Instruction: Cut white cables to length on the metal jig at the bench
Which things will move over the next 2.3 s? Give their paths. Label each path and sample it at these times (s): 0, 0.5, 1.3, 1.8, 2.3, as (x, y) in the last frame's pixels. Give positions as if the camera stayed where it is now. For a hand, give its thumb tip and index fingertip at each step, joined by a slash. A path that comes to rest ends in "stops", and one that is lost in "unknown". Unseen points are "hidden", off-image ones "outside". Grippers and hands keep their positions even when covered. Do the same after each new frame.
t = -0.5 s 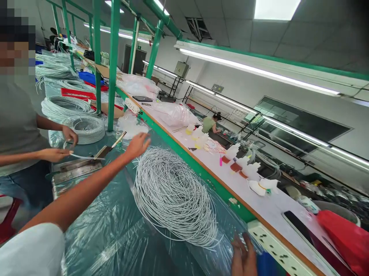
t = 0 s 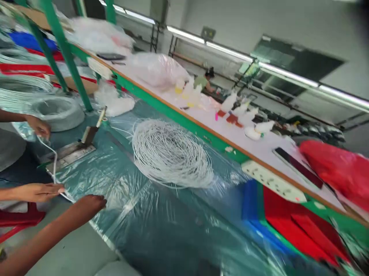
white cable: (65, 195) (118, 204) (123, 217) (127, 218) (133, 218)
left hand: (101, 204)/(101, 208) (184, 266)/(182, 273) outside outside outside

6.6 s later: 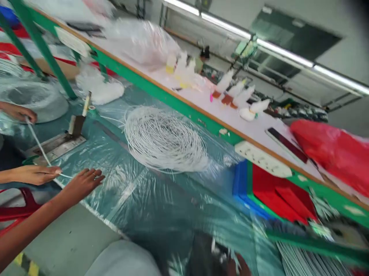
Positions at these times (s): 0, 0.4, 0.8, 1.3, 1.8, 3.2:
white cable: hidden (95, 191) (116, 196) (118, 198) (121, 197) (115, 189)

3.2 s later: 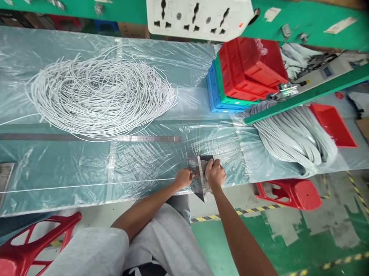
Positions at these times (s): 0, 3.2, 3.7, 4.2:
white cable: hidden outside (44, 205) (90, 189)
left hand: (191, 174)/(192, 178) (35, 196)/(36, 193) (121, 189)/(125, 191) (191, 175)/(191, 180)

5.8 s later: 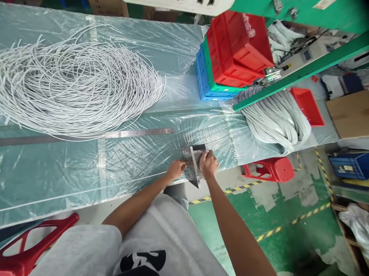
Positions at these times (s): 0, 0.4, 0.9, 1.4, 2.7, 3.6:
white cable: (78, 193) (80, 189) (82, 187) (80, 187) (90, 187) (77, 180)

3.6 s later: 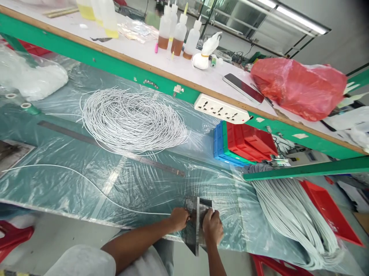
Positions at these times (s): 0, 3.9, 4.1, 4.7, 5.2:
white cable: hidden (89, 194) (88, 194) (97, 190) (97, 190)

